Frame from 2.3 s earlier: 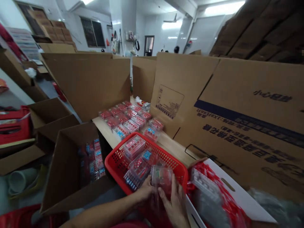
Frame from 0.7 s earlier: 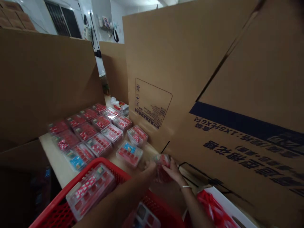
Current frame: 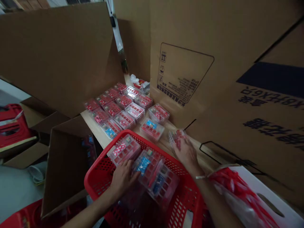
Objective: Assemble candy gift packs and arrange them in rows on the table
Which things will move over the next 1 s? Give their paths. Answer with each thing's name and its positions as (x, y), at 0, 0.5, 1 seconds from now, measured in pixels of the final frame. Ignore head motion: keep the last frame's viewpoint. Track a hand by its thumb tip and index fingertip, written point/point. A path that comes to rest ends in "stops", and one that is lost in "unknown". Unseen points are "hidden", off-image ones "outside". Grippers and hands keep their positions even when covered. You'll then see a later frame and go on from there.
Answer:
clear pack of blue and red candy: (145, 165) (144, 167) (158, 167)
left hand: (137, 171)/(134, 165) (136, 173)/(135, 163) (147, 177)/(143, 168)
right hand: (173, 145)/(175, 142) (151, 172)/(152, 167) (168, 169)/(166, 160)

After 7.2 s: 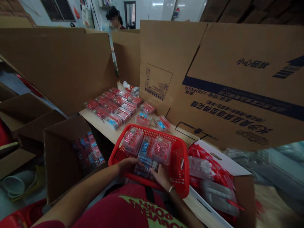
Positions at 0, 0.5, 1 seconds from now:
left hand: (143, 165)/(146, 165) (139, 174)/(140, 167) (140, 176)/(139, 169)

